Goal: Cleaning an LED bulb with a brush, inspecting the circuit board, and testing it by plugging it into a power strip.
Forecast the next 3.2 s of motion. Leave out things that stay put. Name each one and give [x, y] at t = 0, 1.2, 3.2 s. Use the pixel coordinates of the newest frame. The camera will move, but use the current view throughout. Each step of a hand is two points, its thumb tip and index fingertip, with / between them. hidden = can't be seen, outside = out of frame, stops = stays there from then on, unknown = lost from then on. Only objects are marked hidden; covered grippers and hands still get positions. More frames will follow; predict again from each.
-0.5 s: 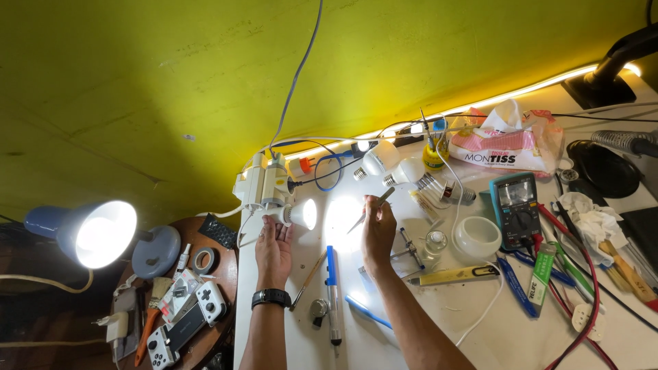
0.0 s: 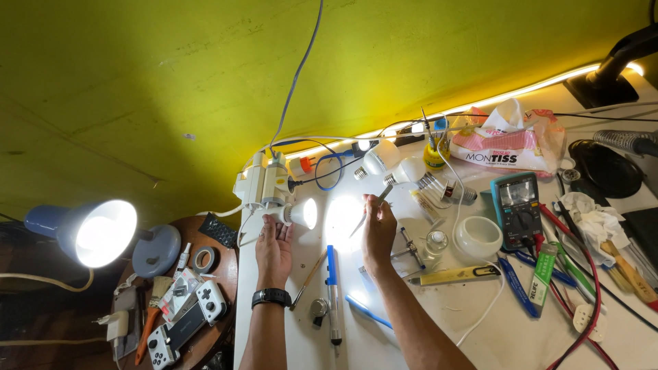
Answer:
metal tweezers: [373, 209] [414, 309] [414, 319]
right hand: [371, 194]/[365, 198] [426, 321]/[409, 297] outside/[340, 368]

